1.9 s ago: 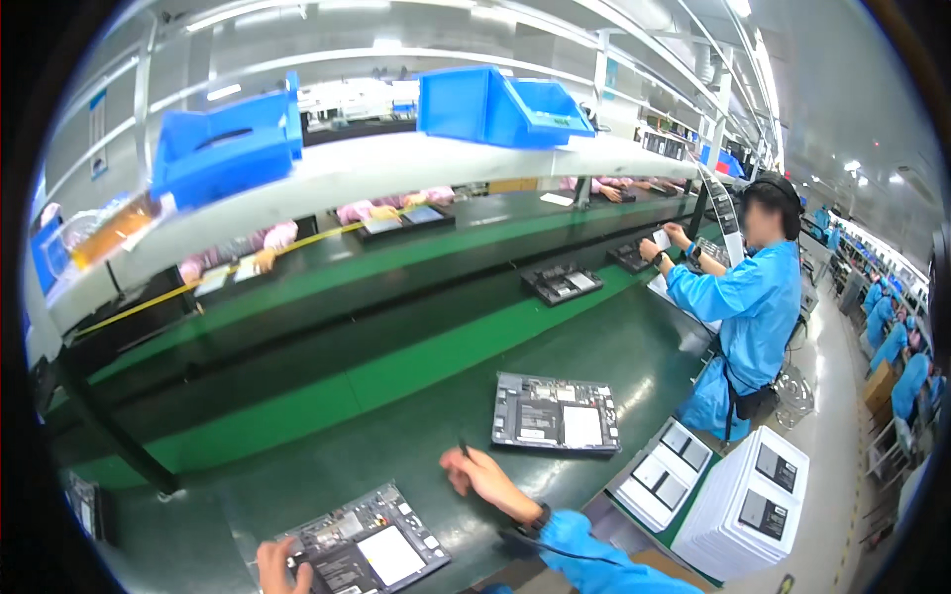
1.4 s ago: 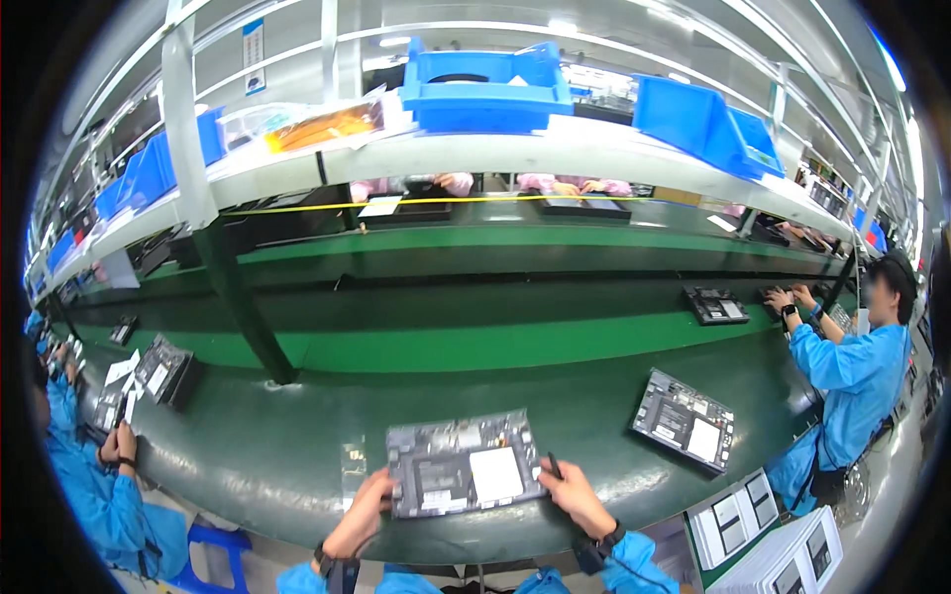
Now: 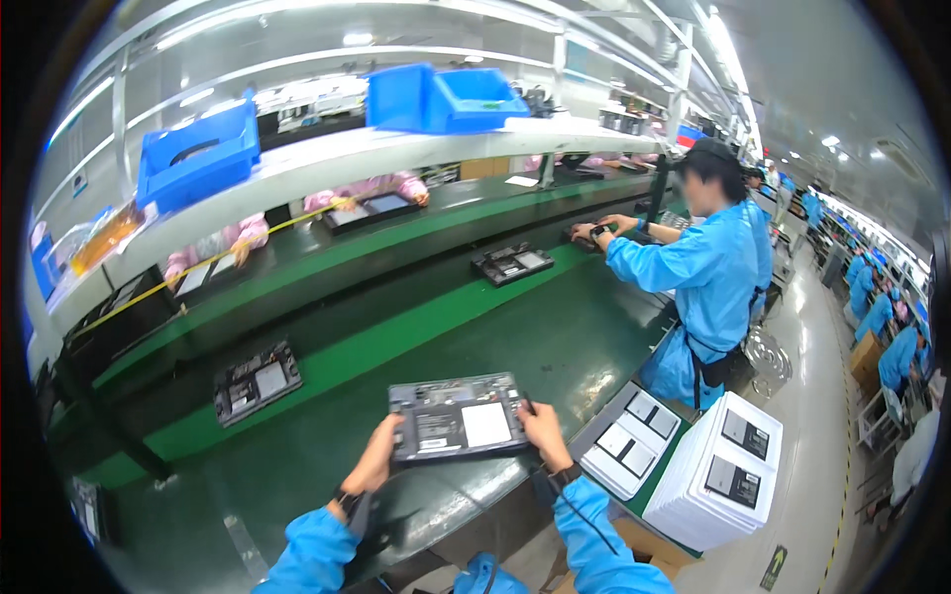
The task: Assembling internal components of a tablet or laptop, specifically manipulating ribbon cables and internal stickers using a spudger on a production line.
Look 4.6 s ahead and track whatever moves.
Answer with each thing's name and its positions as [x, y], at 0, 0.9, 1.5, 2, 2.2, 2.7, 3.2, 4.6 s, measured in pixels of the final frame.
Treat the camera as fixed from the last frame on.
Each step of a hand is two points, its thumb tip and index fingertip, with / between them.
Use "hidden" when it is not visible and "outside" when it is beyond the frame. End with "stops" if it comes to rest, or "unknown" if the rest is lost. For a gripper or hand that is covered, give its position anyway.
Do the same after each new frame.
open tablet chassis with batteries: [458, 417] [316, 507] [329, 514] stops
black tweezers: [528, 405] [365, 447] [354, 511] [351, 516] [351, 515] [348, 512] [346, 475] [351, 480]
left hand: [402, 418]/[415, 420] [339, 546]/[322, 509] [348, 558]/[334, 535] [333, 543]/[329, 529] [334, 542]/[331, 529] [338, 550]/[335, 531] [328, 536]/[333, 522] [328, 536]/[331, 521]
right hand: [517, 406]/[520, 407] [347, 447]/[342, 452] [362, 512]/[340, 514] [357, 511]/[337, 517] [357, 512]/[337, 518] [350, 517]/[337, 513] [342, 490]/[340, 485] [352, 482]/[348, 479]

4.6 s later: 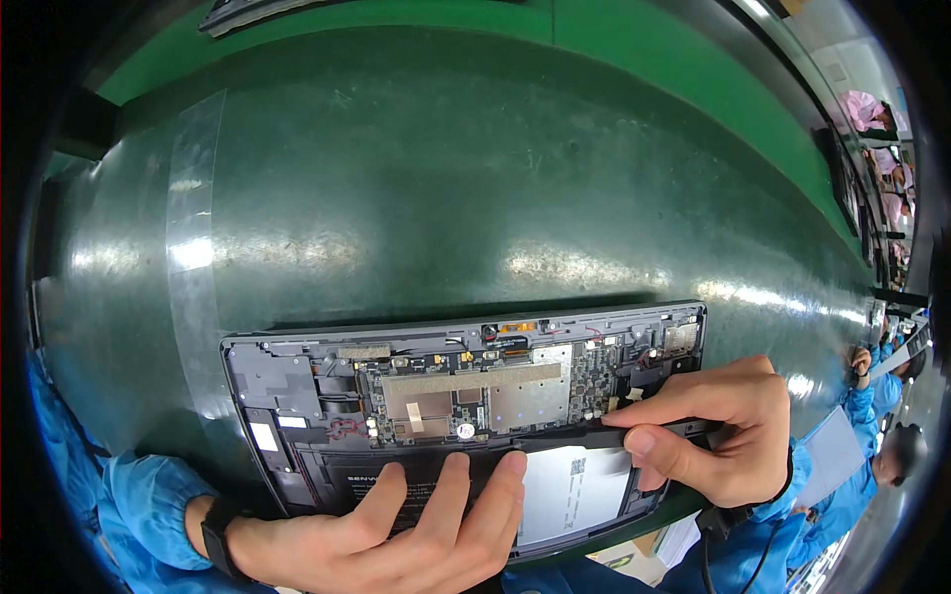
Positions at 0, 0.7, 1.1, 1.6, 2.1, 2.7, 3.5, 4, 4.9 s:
black tweezers: [632, 435] [624, 427] [624, 424] [621, 425] [626, 421] [621, 438] [615, 430] [616, 431] [559, 520]
right hand: [629, 441]/[616, 419] [634, 423]/[615, 411] [633, 421]/[614, 409] [632, 424]/[613, 412] [639, 414]/[618, 411] [632, 438]/[622, 416] [604, 436]/[625, 435] [609, 430]/[623, 439] [555, 467]/[537, 441]

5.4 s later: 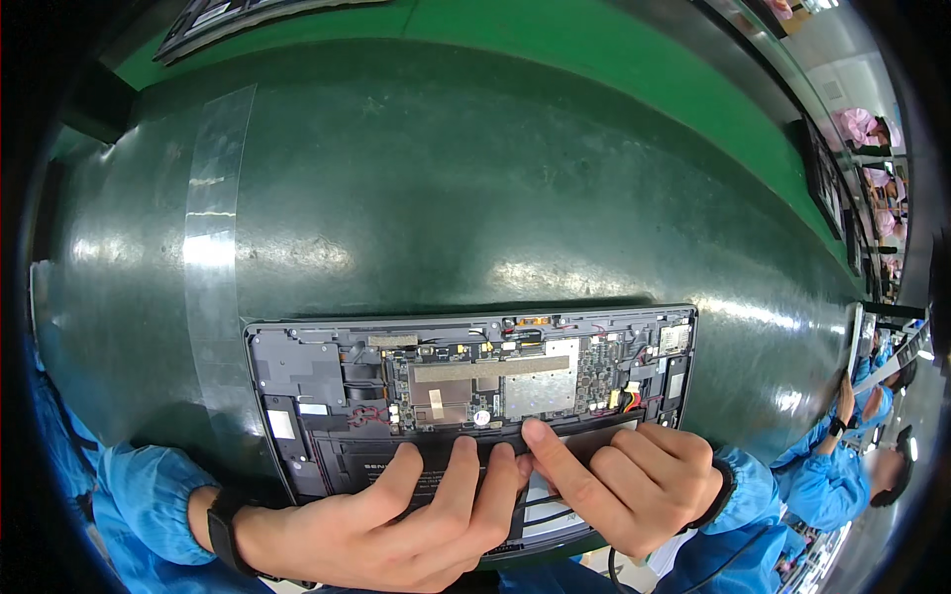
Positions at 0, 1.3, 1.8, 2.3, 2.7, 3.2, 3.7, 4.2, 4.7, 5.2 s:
open tablet chassis with batteries: [474, 422] [474, 422] [474, 422] [474, 422] [474, 422] [474, 422] [474, 422] [474, 422] [602, 414] [607, 417]
black tweezers: [562, 506] [554, 504] [555, 505] [557, 508] [556, 506] [563, 501] [642, 461] [690, 430] [719, 411] outside
left hand: [482, 539]/[481, 477] [480, 536]/[456, 490] [480, 539]/[488, 470] [479, 540]/[497, 471] [477, 538]/[498, 468] [485, 533]/[510, 462] [458, 538]/[494, 486] [283, 497]/[258, 407] [471, 497]/[423, 384] outside
right hand: [557, 457]/[539, 425] [594, 474]/[535, 425] [596, 463]/[543, 422] [595, 459]/[543, 426] [590, 452]/[538, 428] [618, 457]/[552, 419] [538, 478]/[512, 437] [683, 432]/[692, 392] [709, 410]/[703, 384] outside

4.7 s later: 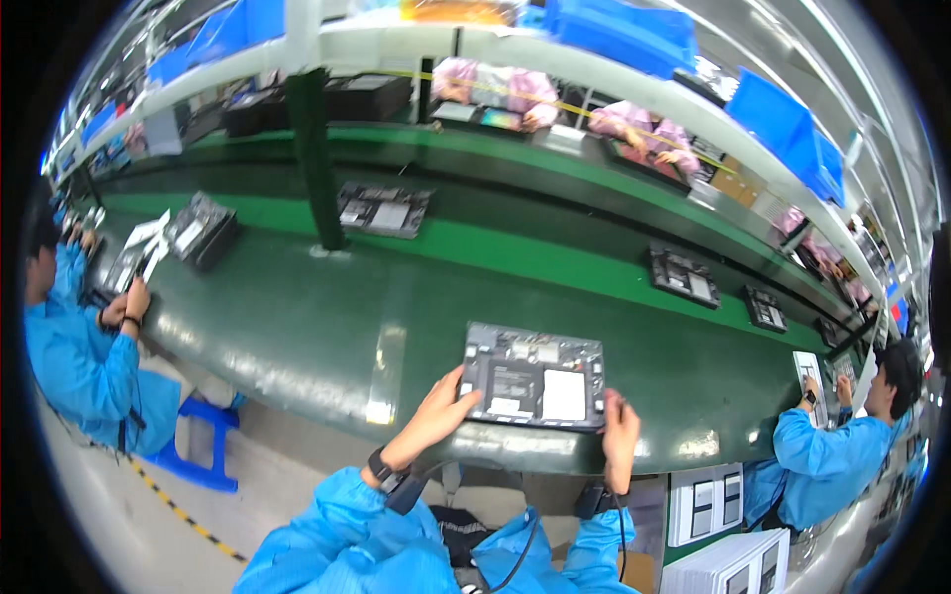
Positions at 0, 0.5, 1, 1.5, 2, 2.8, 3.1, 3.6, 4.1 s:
black tweezers: [621, 405] [464, 478] [427, 423] [414, 386] stops
left hand: [479, 392]/[463, 366] [447, 488]/[451, 472] [385, 448]/[381, 431] [399, 420]/[388, 376] unknown
right hand: [610, 401]/[607, 394] [472, 488]/[463, 459] [415, 431]/[412, 422] [408, 387]/[407, 385] stops

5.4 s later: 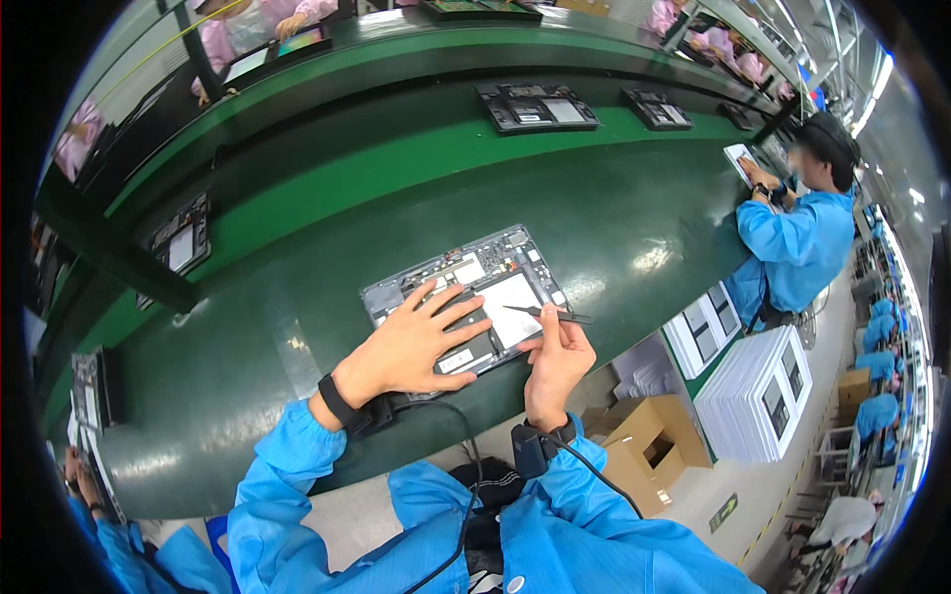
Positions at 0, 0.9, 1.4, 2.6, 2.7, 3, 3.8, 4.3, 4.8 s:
black tweezers: [545, 313] [536, 314] [540, 312] hidden hidden [506, 321] [494, 312] [491, 305] [457, 379]
left hand: [470, 376]/[490, 320] [473, 374]/[489, 320] [475, 375]/[486, 320] [461, 363]/[471, 317] [460, 363]/[471, 316] [441, 366]/[451, 323] [363, 474]/[355, 457] [375, 465]/[367, 445] [461, 481]/[443, 460]
right hand: [552, 308]/[544, 308] [536, 309]/[534, 304] [541, 306]/[539, 301] [522, 316]/[485, 307] [522, 316]/[485, 306] [535, 310]/[504, 286] [497, 316]/[481, 284] [495, 315]/[481, 282] [460, 492]/[447, 485]

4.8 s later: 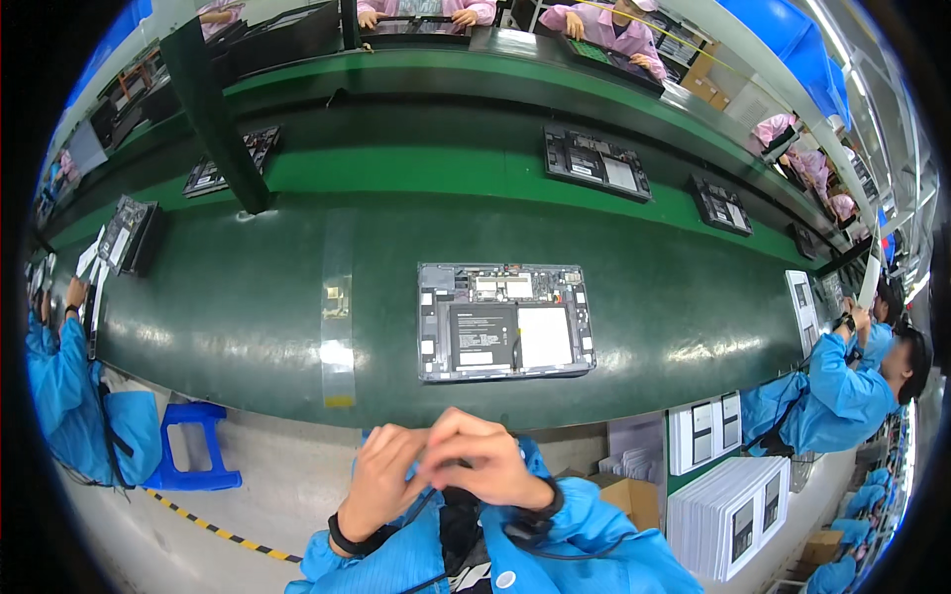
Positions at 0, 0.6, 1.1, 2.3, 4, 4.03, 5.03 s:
black tweezers: [469, 376] [396, 440] [391, 368] [379, 361] [376, 373] [376, 373] [624, 290]
small yellow tape piece: [340, 401] [340, 401] [340, 401] [340, 401] [338, 400] [338, 400] [596, 296]
left hand: [434, 467]/[428, 440] [377, 466]/[370, 452] [356, 403]/[349, 374] [370, 451]/[359, 402] [380, 453]/[361, 400] [380, 453]/[361, 400] [437, 316]/[439, 275]
right hand: [432, 472]/[425, 458] [386, 448]/[382, 435] [379, 374]/[380, 367] [366, 365]/[368, 358] [363, 379]/[366, 371] [363, 379]/[366, 371] [632, 282]/[623, 282]

